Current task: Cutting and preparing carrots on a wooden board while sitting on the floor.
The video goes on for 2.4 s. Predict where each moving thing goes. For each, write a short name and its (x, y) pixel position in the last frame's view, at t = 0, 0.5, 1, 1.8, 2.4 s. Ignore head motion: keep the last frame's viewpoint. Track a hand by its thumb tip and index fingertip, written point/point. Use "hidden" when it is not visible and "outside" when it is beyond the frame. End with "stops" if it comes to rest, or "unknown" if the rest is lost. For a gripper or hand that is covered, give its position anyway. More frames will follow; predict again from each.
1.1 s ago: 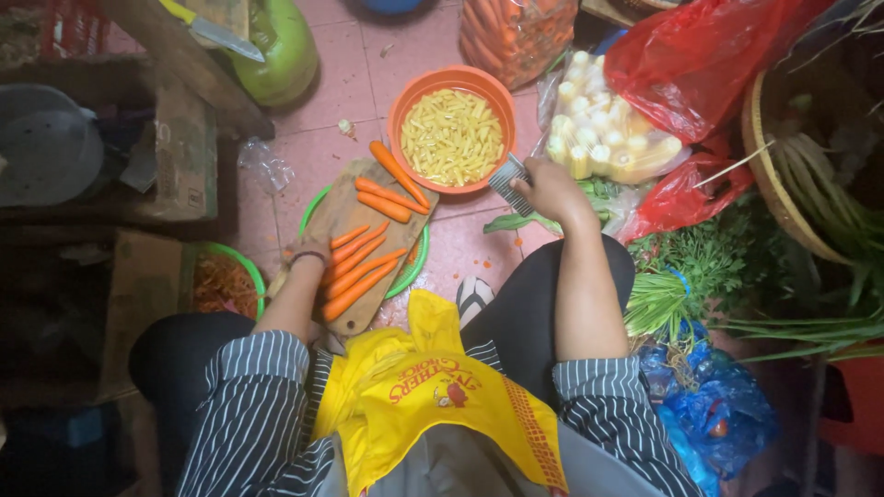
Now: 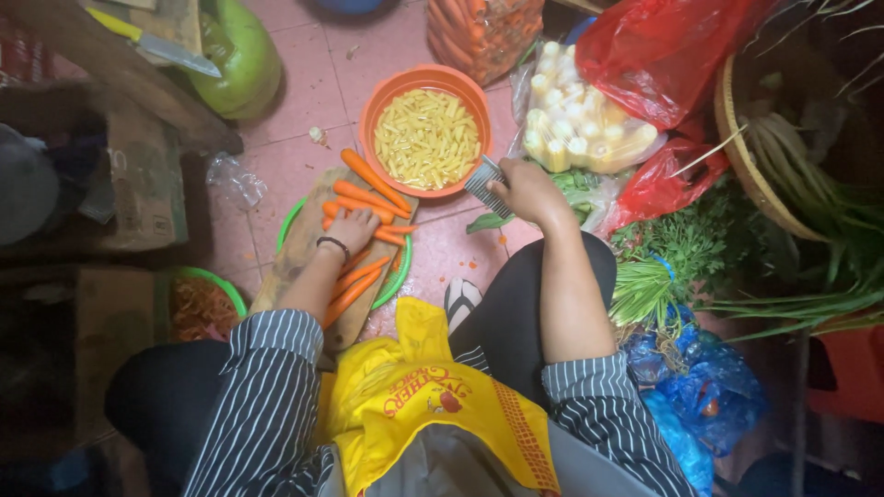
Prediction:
metal crinkle cutter: (488, 186) (490, 188) (481, 188) (481, 190) (470, 182)
short peeled carrot: (345, 214) (364, 222) (361, 207) stops
peeled carrot: (340, 267) (340, 267) (349, 269) (380, 226) (368, 222)
long peeled carrot: (356, 276) (356, 276) (361, 277) (372, 267) (373, 263)
long peeled carrot: (349, 297) (349, 297) (352, 301) (363, 281) (367, 277)
left hand: (367, 230)/(372, 222) (352, 208)/(345, 192) (348, 315)/(335, 269) (367, 213)/(368, 191) (340, 270)/(344, 263)
right hand: (489, 185)/(502, 178) (491, 188)/(504, 180) (482, 186)/(492, 180) (482, 189)/(491, 182) (472, 182)/(483, 174)

